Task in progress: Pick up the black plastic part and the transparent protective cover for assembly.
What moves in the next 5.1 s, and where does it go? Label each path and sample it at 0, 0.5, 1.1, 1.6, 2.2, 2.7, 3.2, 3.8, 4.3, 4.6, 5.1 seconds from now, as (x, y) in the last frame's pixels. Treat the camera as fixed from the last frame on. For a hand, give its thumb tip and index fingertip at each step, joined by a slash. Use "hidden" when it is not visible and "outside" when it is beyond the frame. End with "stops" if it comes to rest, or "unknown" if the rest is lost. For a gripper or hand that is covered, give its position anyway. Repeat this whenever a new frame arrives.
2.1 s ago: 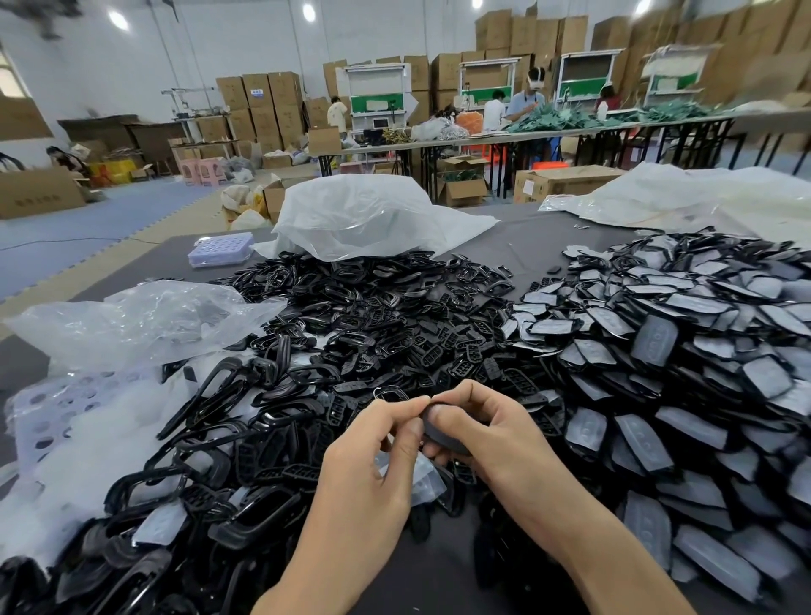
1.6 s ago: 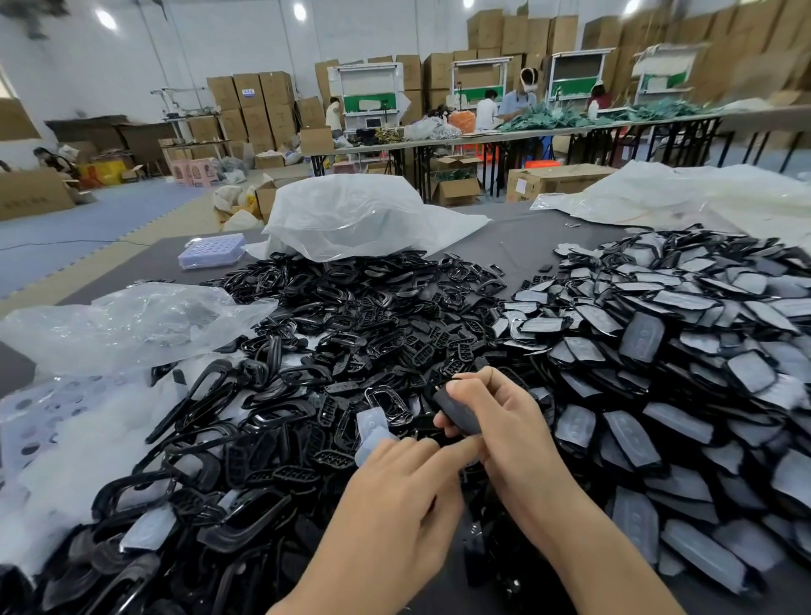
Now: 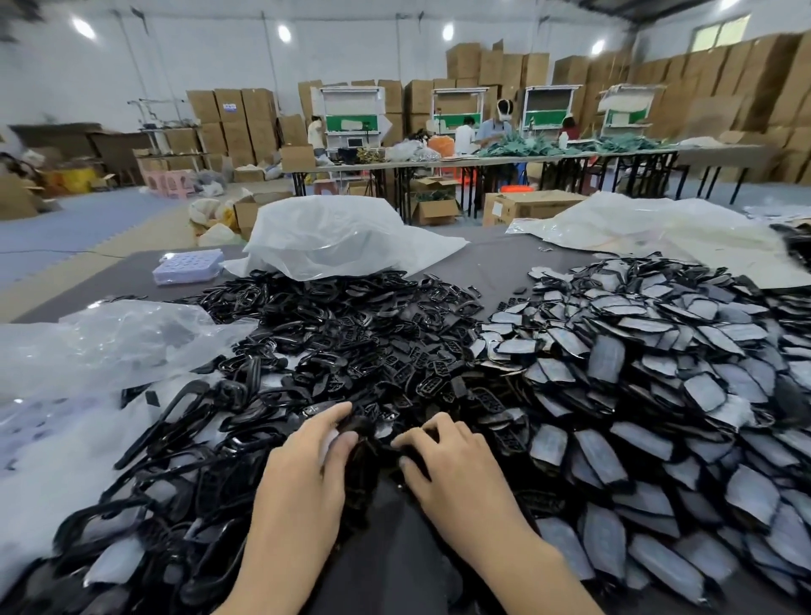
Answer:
black plastic part: hidden (392, 441) (468, 394) (461, 395) (424, 406) (396, 424) (391, 431) (434, 404) (431, 402) (392, 427) (411, 408)
transparent protective cover: hidden hidden hidden hidden hidden hidden hidden hidden hidden (378, 450) (399, 438)
small black plastic insert: hidden hidden hidden (395, 419) (390, 436) (387, 425) hidden hidden hidden hidden hidden
left hand: (352, 436)/(358, 406) (381, 457)/(402, 429) (386, 454)/(384, 423) (388, 429)/(400, 419) (389, 444)/(390, 436) (382, 423)/(379, 410) (382, 430)/(387, 412) (374, 487)/(376, 479) (367, 464)/(382, 453) (360, 431)/(377, 416) (385, 437)/(396, 430)
right hand: (398, 452)/(393, 431) (398, 427)/(385, 424) (459, 396)/(464, 364) (453, 398)/(451, 380) (436, 408)/(434, 393) (407, 423)/(401, 407) (407, 424)/(399, 411) (437, 407)/(437, 395) (435, 405)/(435, 394) (397, 429)/(394, 416) (420, 415)/(412, 404)

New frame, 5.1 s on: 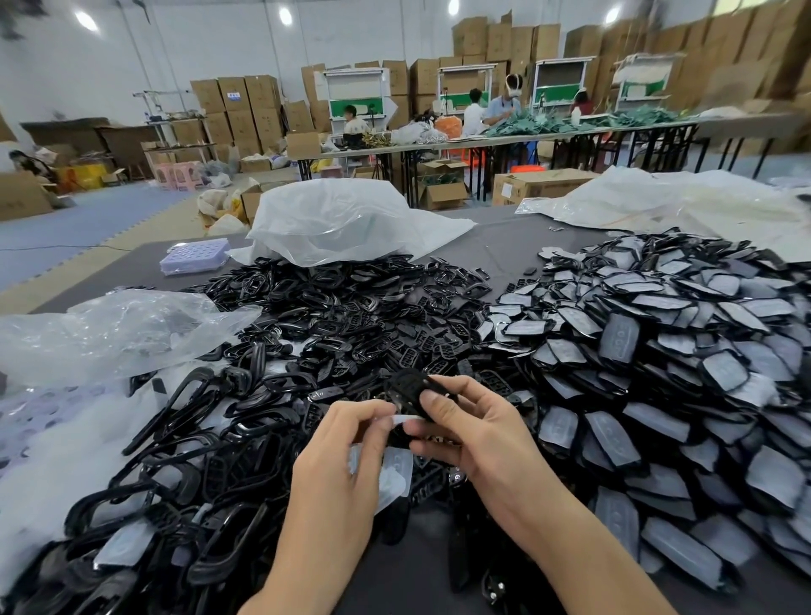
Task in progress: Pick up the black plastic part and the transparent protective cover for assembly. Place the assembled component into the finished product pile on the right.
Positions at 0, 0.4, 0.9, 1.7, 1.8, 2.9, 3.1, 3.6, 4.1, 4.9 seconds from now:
black plastic part: (414, 391) (401, 399) (394, 413) (404, 422) (410, 426) (431, 427) (400, 428) (599, 282) hidden hidden
transparent protective cover: (402, 421) (401, 424) (390, 413) (403, 422) (409, 426) (432, 428) (400, 429) (599, 282) hidden hidden
left hand: (387, 421)/(398, 413) (384, 414)/(387, 408) (376, 412)/(365, 401) (389, 428)/(402, 412) (395, 431)/(408, 409) (399, 429)/(408, 404) (382, 421)/(398, 425) (411, 444)/(410, 417) (398, 420)/(378, 378) (321, 341)/(345, 343)
right hand: (423, 398)/(416, 387) (405, 414)/(406, 407) (397, 409)/(391, 394) (407, 411)/(402, 409) (403, 417)/(402, 415) (417, 403)/(438, 416) (397, 418)/(390, 414) (595, 273)/(640, 248) (433, 418)/(421, 379) (420, 407)/(419, 368)

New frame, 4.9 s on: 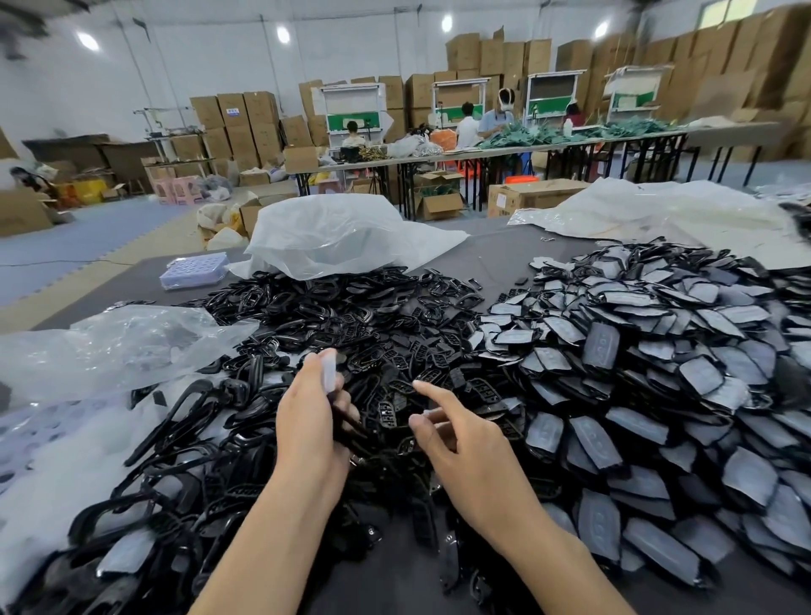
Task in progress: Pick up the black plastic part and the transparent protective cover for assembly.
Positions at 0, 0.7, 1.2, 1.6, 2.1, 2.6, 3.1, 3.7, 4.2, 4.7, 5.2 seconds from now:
black plastic part: hidden hidden (436, 403) (442, 388) (427, 403) (410, 420) (408, 421) (412, 419) (457, 384) (429, 392) (432, 393)
transparent protective cover: hidden hidden (419, 447) (419, 447) (419, 447) hidden hidden hidden (429, 439) (421, 424) (432, 429)
small black plastic insert: hidden hidden hidden (338, 417) (377, 406) (397, 420) hidden hidden hidden hidden hidden
left hand: (315, 353)/(338, 354) (333, 376)/(350, 370) (341, 401)/(341, 366) (330, 392)/(334, 375) (361, 401)/(374, 396) (377, 408)/(394, 411) (389, 419)/(394, 417) (397, 426)/(395, 400) (424, 437)/(419, 433) (411, 430)/(422, 414) (411, 425)/(423, 409)
right hand: (410, 415)/(410, 378) (416, 404)/(404, 394) (445, 399)/(443, 362) (446, 395)/(437, 368) (442, 396)/(421, 394) (424, 410)/(402, 412) (414, 409)/(390, 400) (411, 418)/(401, 404) (461, 382)/(458, 369) (436, 395)/(427, 384) (435, 399)/(433, 383)

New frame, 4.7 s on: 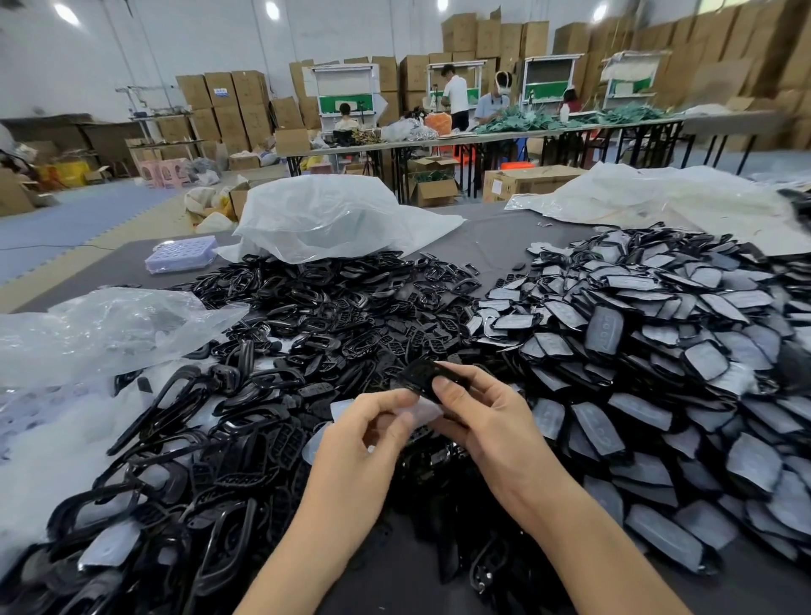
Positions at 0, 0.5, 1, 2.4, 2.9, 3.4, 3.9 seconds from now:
black plastic part: (427, 378) (431, 379) (412, 397) (418, 400) (409, 408) (404, 415) (423, 400)
transparent protective cover: (419, 411) (431, 416) (393, 406) (417, 399) (408, 406) (400, 413) (421, 399)
left hand: (409, 417)/(421, 400) (409, 412)/(421, 396) (380, 398)/(376, 396) (399, 410)/(410, 393) (398, 409)/(404, 402) (374, 410)/(380, 401) (338, 408)/(349, 404)
right hand: (435, 381)/(426, 369) (433, 385)/(432, 368) (409, 393)/(396, 378) (419, 396)/(422, 386) (404, 407)/(409, 398) (406, 410)/(409, 405) (426, 394)/(428, 387)

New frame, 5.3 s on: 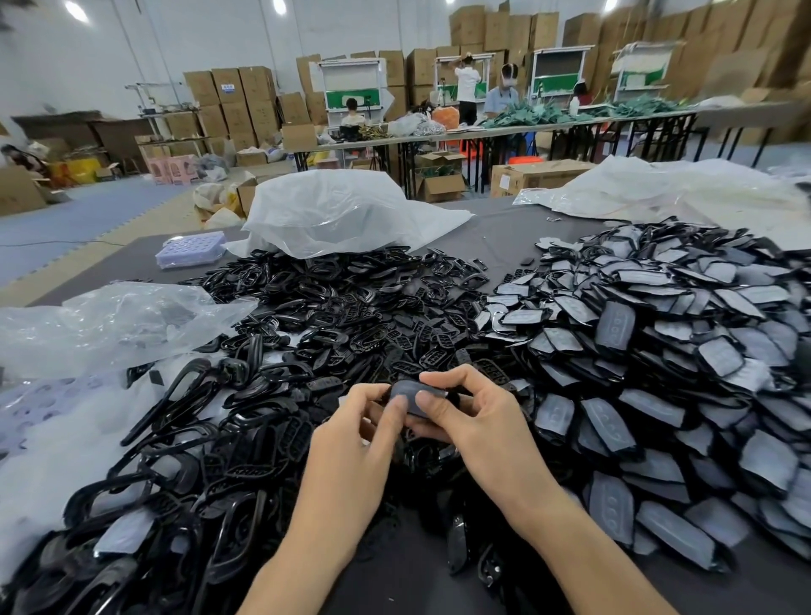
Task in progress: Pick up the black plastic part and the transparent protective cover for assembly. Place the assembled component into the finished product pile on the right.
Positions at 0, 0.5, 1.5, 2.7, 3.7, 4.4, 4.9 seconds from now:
black plastic part: (417, 397) (414, 403) (426, 395) (416, 400) (449, 416) (440, 414) (455, 422)
transparent protective cover: (414, 397) (410, 401) (424, 394) (414, 400) (449, 417) (440, 415) (455, 422)
left hand: (409, 400)/(405, 394) (379, 404)/(386, 398) (379, 401)/(374, 411) (394, 406)/(406, 395) (416, 423)/(438, 399) (408, 410)/(423, 390) (378, 405)/(406, 383)
right hand: (418, 396)/(417, 385) (415, 395)/(414, 384) (427, 390)/(429, 381) (427, 385)/(416, 379) (433, 390)/(454, 402) (430, 388)/(447, 404) (446, 396)/(454, 407)

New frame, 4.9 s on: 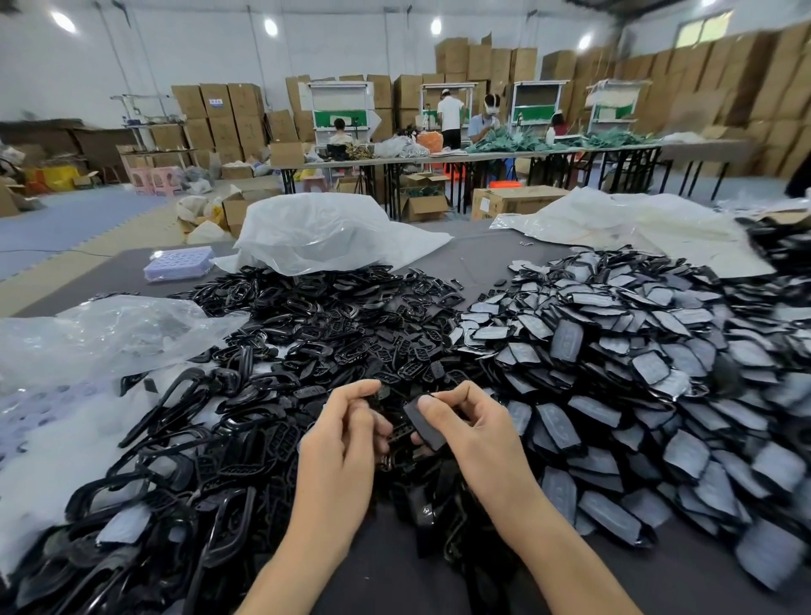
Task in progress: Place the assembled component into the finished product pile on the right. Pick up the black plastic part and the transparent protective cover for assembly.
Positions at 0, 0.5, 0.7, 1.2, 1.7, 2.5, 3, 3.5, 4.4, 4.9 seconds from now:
black plastic part: (427, 422) (459, 440) (470, 414) hidden hidden hidden hidden hidden hidden hidden
transparent protective cover: (427, 422) (459, 441) (470, 414) hidden hidden hidden hidden hidden hidden hidden
black plastic part: hidden hidden hidden hidden hidden hidden (403, 369) (391, 390) (382, 385) (358, 398)
small black plastic insert: hidden hidden hidden hidden hidden hidden hidden (329, 388) (362, 415) (350, 397)
left hand: (360, 408)/(385, 387) (425, 439)/(439, 424) (381, 414)/(399, 399) (350, 473)/(370, 461) (321, 477)/(317, 440) (309, 392)/(307, 398) (338, 400)/(337, 400) (335, 398)/(340, 385) (366, 420)/(379, 405) (333, 397)/(332, 392)
right hand: (419, 399)/(426, 409) (443, 404)/(450, 417) (463, 392)/(466, 405) (551, 262)/(592, 247) (371, 424)/(380, 376) (341, 355)/(369, 347) (404, 345)/(390, 370) (388, 384)/(387, 386) (388, 391)/(385, 378) (371, 399)/(367, 389)

